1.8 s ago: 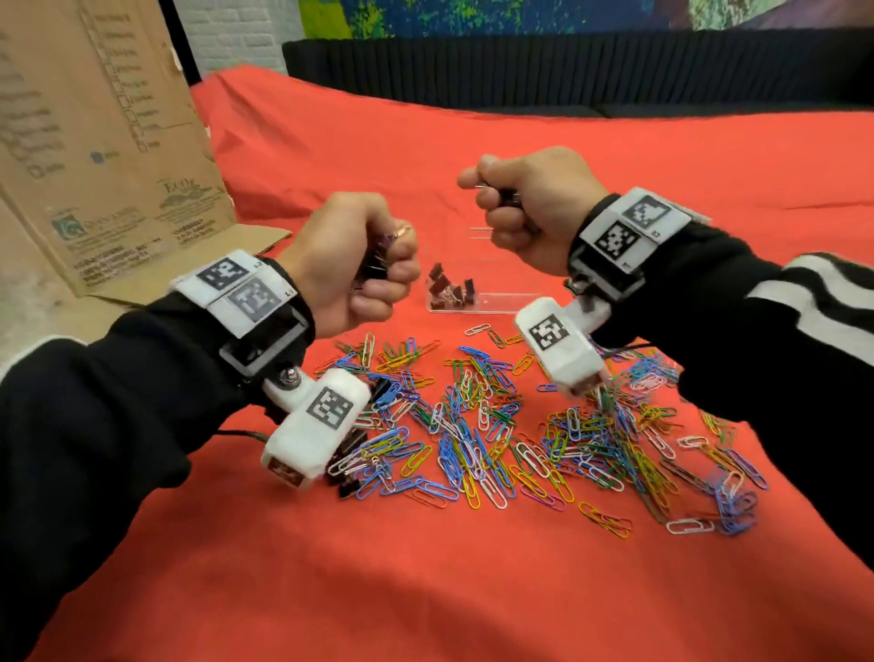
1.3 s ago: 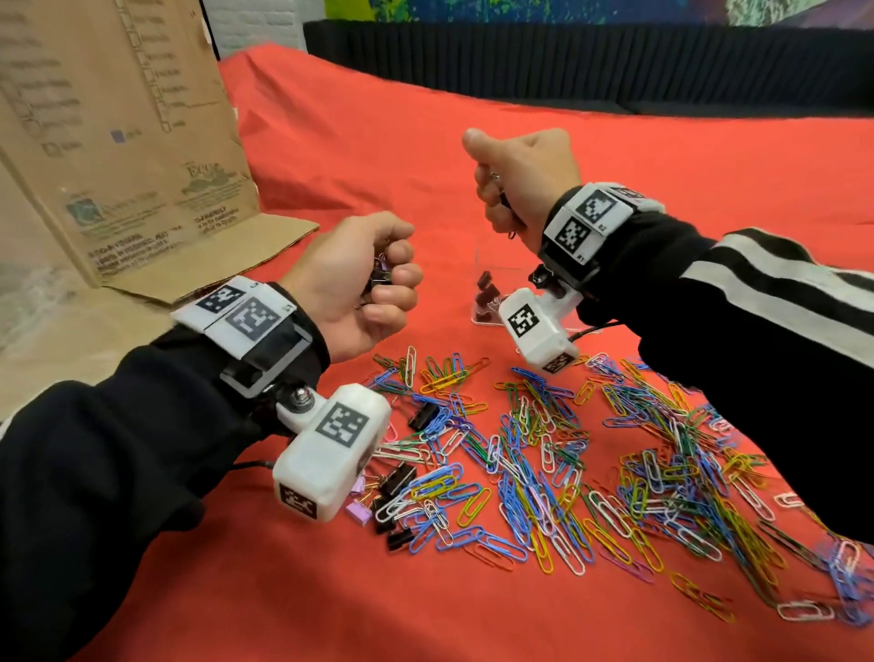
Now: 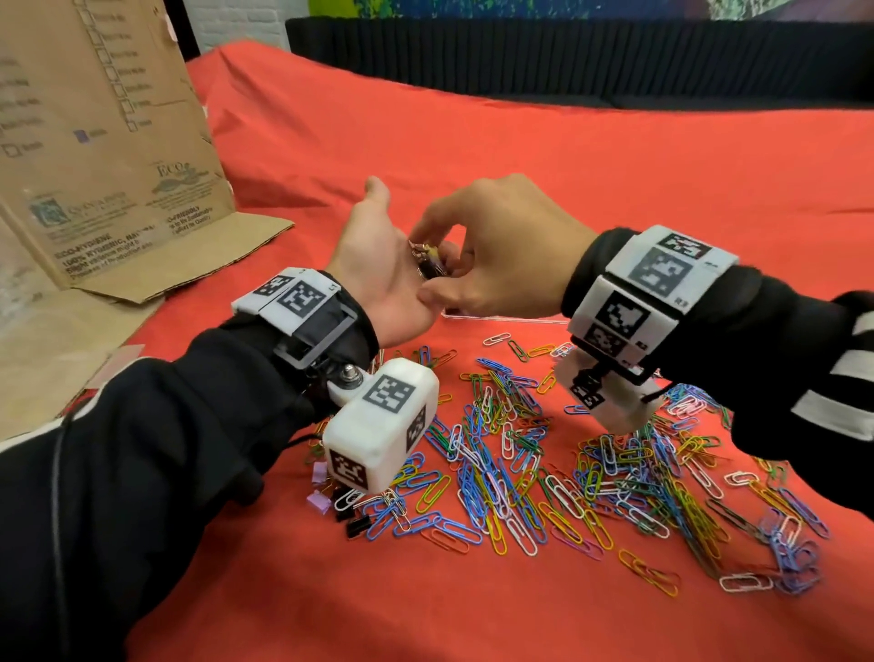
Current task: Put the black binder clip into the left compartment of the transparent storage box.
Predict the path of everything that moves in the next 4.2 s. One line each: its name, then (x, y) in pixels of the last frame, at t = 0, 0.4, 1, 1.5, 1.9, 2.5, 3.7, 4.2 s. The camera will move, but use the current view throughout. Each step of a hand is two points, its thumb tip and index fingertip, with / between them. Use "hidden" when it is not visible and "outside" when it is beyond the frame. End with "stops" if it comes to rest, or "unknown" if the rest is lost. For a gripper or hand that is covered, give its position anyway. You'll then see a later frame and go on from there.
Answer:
bunch of black binder clips: (430, 262) (430, 285) (430, 294) (432, 294) (443, 281) (466, 240) hidden hidden
left hand: (372, 174)/(455, 232) (384, 190)/(481, 249) (368, 186)/(482, 258) (376, 185)/(474, 267) (379, 172)/(466, 270) (413, 232)/(417, 278) (383, 368)/(374, 367) (386, 360)/(393, 350)
right hand: (420, 283)/(409, 243) (432, 296)/(416, 273) (437, 302)/(408, 292) (425, 321)/(413, 307) (440, 298)/(414, 290) (483, 240)/(456, 240) (418, 377)/(390, 381) (458, 419)/(456, 407)

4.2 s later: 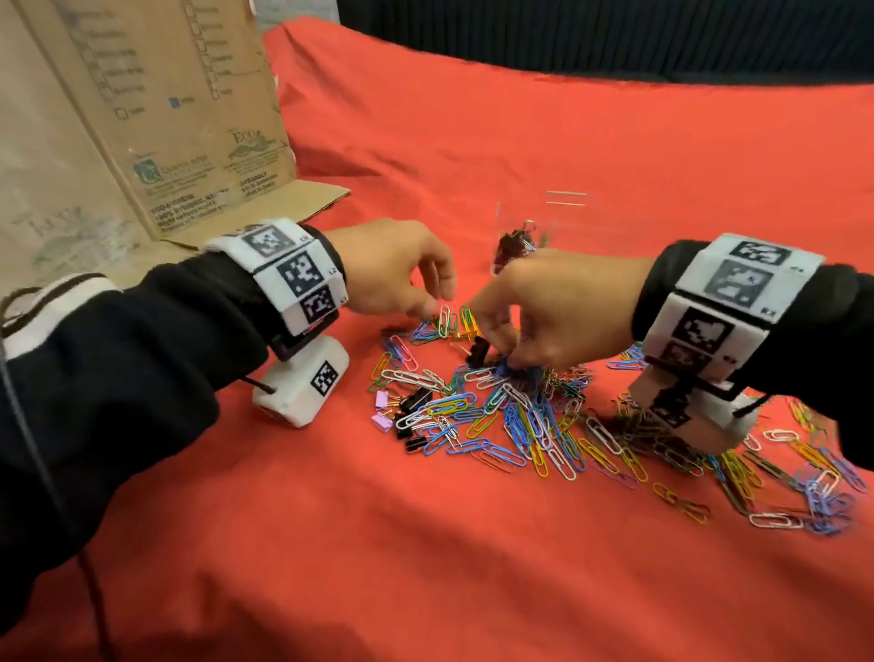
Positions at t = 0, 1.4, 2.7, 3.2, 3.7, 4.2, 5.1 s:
small pink binder clip: (382, 400) (382, 400) (382, 400) (382, 400) (372, 382) (361, 363) hidden
black binder clip: (414, 400) (417, 406) (353, 366) (347, 358) (341, 351) (334, 343) hidden
left hand: (440, 310)/(447, 301) (444, 399)/(449, 381) (385, 404)/(360, 405) (367, 380)/(357, 383) (380, 429)/(345, 410) (364, 340)/(375, 363) (407, 426)/(405, 413)
right hand: (507, 363)/(506, 351) (530, 351)/(497, 356) (393, 465)/(374, 434) (441, 379)/(444, 369) (479, 432)/(481, 418) (507, 345)/(529, 362) (416, 439)/(406, 421)

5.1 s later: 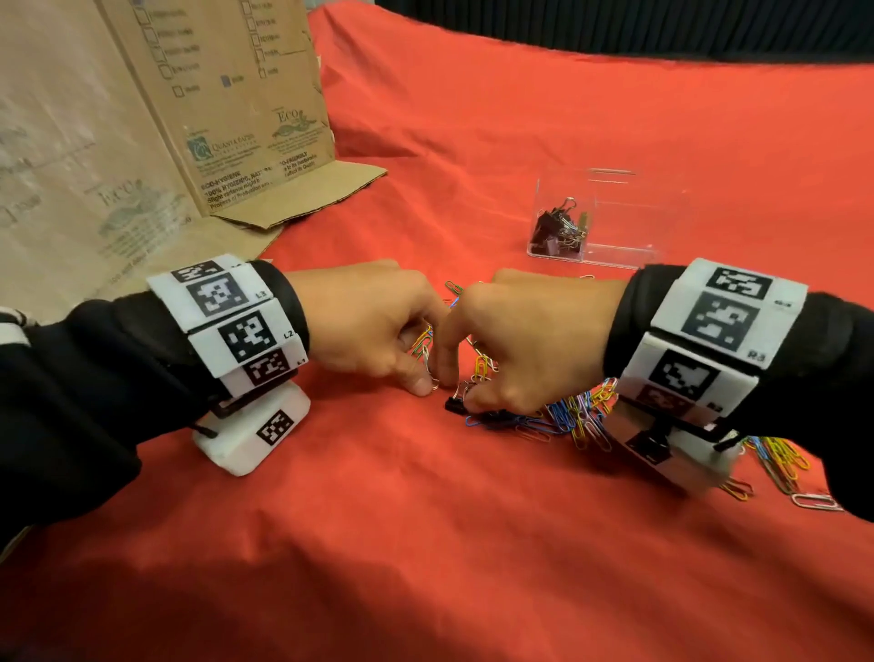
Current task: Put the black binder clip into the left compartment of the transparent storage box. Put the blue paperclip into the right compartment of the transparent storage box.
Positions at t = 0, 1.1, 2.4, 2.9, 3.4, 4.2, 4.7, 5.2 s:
bunch of black binder clips: hidden (772, 113) (575, 165) (561, 216) (561, 216) hidden hidden hidden
bunch of colored paperclips: hidden hidden hidden hidden hidden hidden (622, 321) (642, 278)
bunch of colored paperclips: hidden hidden hidden hidden hidden hidden (752, 320) (797, 296)
left hand: (444, 393)/(444, 377) (447, 326)/(410, 335) (510, 196)/(505, 213) (571, 158)/(562, 158) (584, 205)/(593, 164) (670, 283)/(637, 258) (625, 325)/(632, 308) (652, 277)/(658, 262)
right hand: (454, 403)/(445, 386) (770, 81)/(776, 96) (574, 183)/(549, 181) (610, 168)/(582, 176) (691, 204)/(670, 210) (749, 355)/(689, 287) (753, 327)/(732, 314) (779, 291)/(777, 267)

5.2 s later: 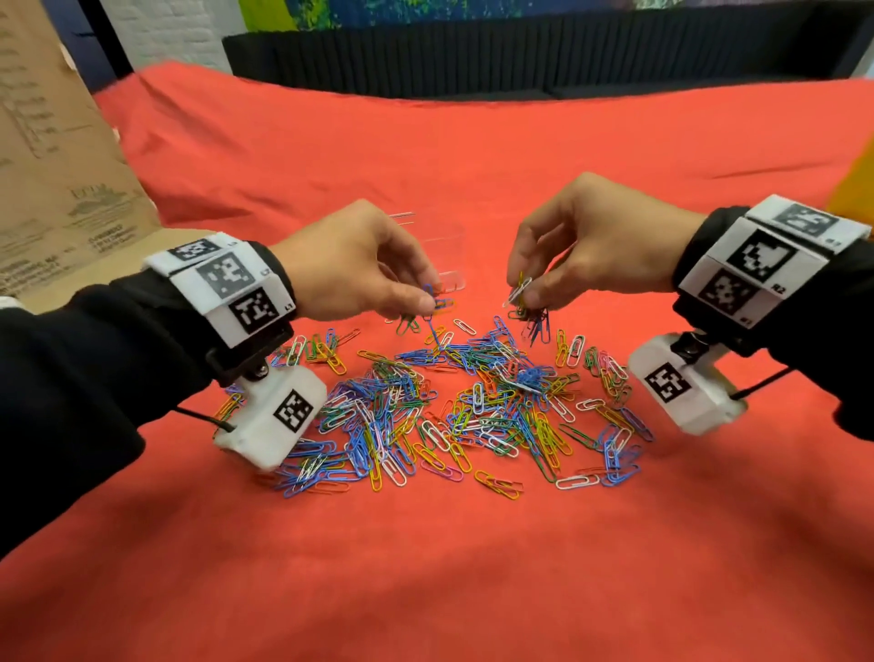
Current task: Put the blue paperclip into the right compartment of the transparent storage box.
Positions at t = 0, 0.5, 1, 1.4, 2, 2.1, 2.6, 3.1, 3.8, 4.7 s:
bunch of colored paperclips: (426, 311) (435, 201) (429, 281) (429, 281) hidden hidden hidden hidden hidden hidden
bunch of colored paperclips: (529, 310) (543, 327) (544, 291) (442, 198) (422, 277) (422, 277) (422, 277) (422, 277) (422, 277) hidden
bunch of colored paperclips: hidden hidden hidden hidden hidden hidden hidden (386, 370) (404, 198) (431, 275)
small bunch of paperclips: hidden hidden hidden hidden hidden hidden hidden (324, 374) (300, 332) (425, 229)
left hand: (428, 310)/(433, 296) (441, 201)/(437, 190) (421, 218)/(428, 204) (338, 414)/(365, 347) (336, 410)/(363, 342) (339, 406)/(362, 349) (248, 446)/(275, 357) (332, 367)/(321, 360) (320, 348)/(320, 341) (429, 207)/(428, 205)
right hand: (526, 306)/(516, 287) (536, 322)/(531, 305) (538, 286)/(537, 272) (447, 191)/(450, 177) (439, 211)/(423, 198) (445, 206)/(428, 196) (375, 358)/(358, 322) (391, 354)/(371, 358) (432, 204)/(430, 190) (466, 165)/(464, 163)

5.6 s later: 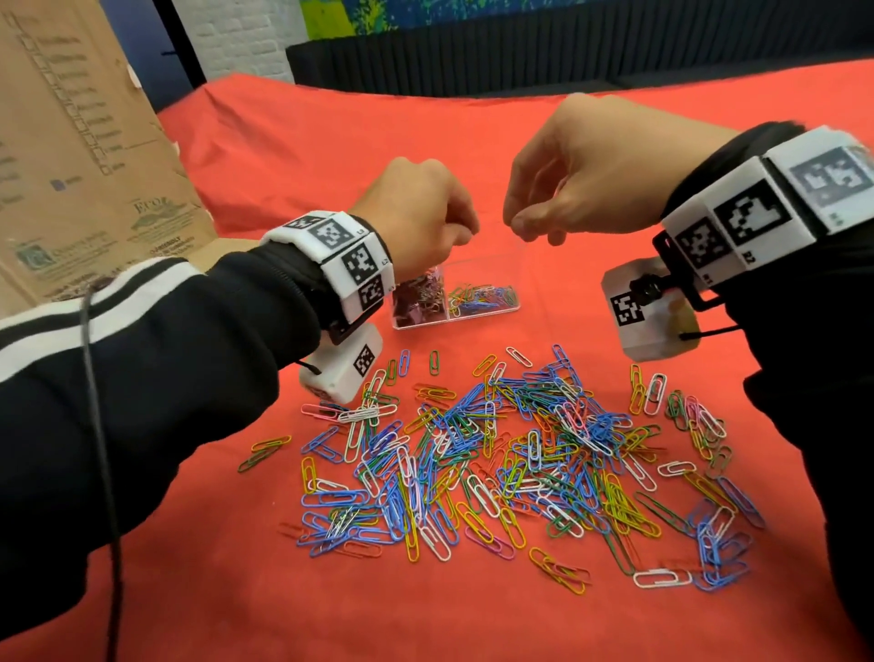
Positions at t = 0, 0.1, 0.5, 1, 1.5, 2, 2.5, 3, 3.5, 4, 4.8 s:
bunch of colored paperclips: hidden hidden (526, 386) (526, 398) (528, 254) (478, 250) (481, 299) (481, 299) (481, 299) hidden hidden
bunch of colored paperclips: hidden hidden (364, 415) (368, 433) (378, 423) (373, 422) (390, 427) (408, 390) (479, 220) (488, 299) (488, 299)
left hand: (471, 233)/(476, 231) (484, 252)/(473, 253) (360, 473)/(362, 368) (356, 453)/(372, 417) (374, 409)/(387, 391) (363, 419)/(370, 405) (409, 428)/(398, 405) (403, 393)/(405, 380) (484, 215)/(484, 203) (487, 243)/(494, 245) (436, 217)/(472, 251)
right hand: (518, 225)/(514, 234) (520, 226)/(516, 235) (488, 372)/(471, 349) (525, 414)/(503, 410) (523, 252)/(512, 238) (478, 249)/(460, 245) (478, 222)/(462, 220) (534, 404)/(520, 410) (547, 408)/(537, 412) (551, 410)/(541, 413) (525, 430)/(500, 422)

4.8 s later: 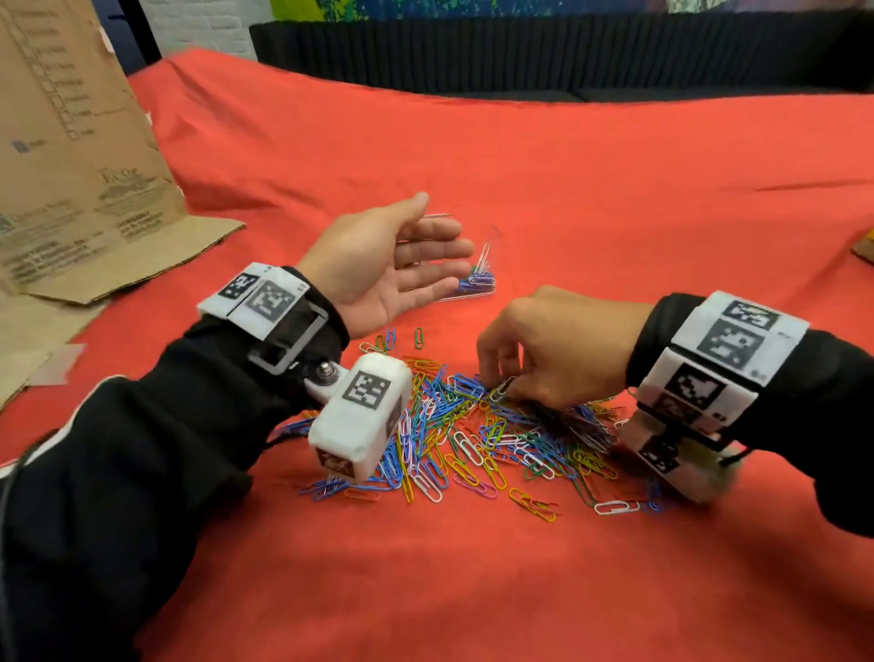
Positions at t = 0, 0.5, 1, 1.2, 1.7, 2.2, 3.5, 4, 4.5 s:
bunch of colored paperclips: (503, 390) (395, 252) (401, 299) (406, 304) (421, 320) (429, 326) (392, 310) (420, 324) (404, 304)
bunch of mostly blue paperclips: hidden hidden (554, 395) (556, 403) (526, 335) (423, 305) (388, 301) (417, 319) (402, 300)
bunch of colored paperclips: hidden hidden hidden hidden hidden hidden (459, 394) (401, 276) (405, 296)
left hand: (429, 199)/(460, 232) (368, 227)/(467, 242) (404, 246)/(439, 239) (423, 259)/(436, 246) (437, 282)/(464, 267) (401, 249)/(466, 251) (390, 260)/(432, 251) (422, 264)/(457, 254) (409, 246)/(422, 248)
right hand: (502, 391)/(480, 385) (407, 252)/(403, 245) (513, 354)/(498, 333) (539, 446)/(493, 388) (510, 334)/(500, 326) (401, 283)/(400, 276) (469, 383)/(447, 388) (425, 259)/(408, 262) (504, 313)/(496, 315)

